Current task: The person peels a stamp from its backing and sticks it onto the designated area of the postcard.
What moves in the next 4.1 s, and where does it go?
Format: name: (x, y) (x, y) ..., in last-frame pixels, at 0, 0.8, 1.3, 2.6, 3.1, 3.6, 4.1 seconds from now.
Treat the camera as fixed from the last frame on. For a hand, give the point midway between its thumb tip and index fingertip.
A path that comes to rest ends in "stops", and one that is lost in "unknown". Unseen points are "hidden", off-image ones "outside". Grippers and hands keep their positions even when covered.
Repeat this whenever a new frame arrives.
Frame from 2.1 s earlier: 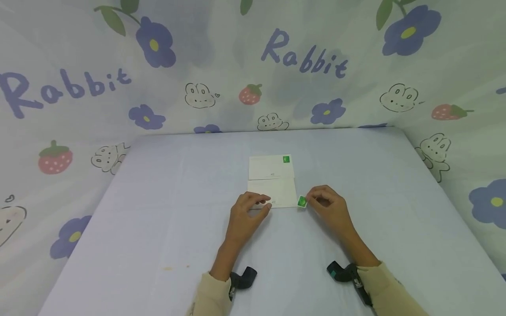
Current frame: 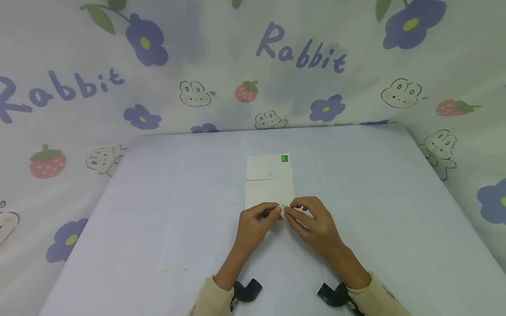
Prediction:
clear stamp backing film: (285, 211) (286, 210) (289, 209) (305, 202) hidden hidden hidden
right hand: (279, 213) (279, 213) (284, 210) (302, 201) (282, 213) (276, 214) (282, 210)

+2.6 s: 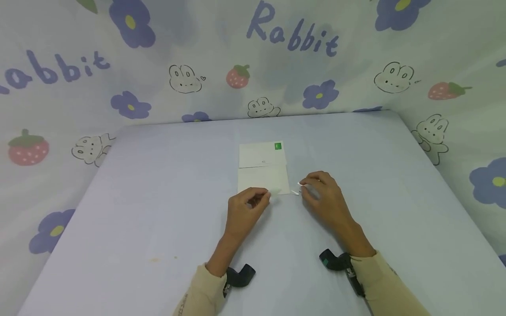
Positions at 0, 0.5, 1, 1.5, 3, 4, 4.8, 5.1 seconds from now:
green postage stamp: (274, 193) (274, 192) (275, 195) (274, 192) (275, 194) (275, 191) (282, 184) (283, 182)
left hand: (262, 196) (260, 197) (266, 199) (264, 197) (258, 197) (264, 198) (231, 186) (231, 186)
right hand: (295, 188) (274, 199) (268, 200) (274, 197) (269, 194) (272, 192) (278, 185) (281, 182)

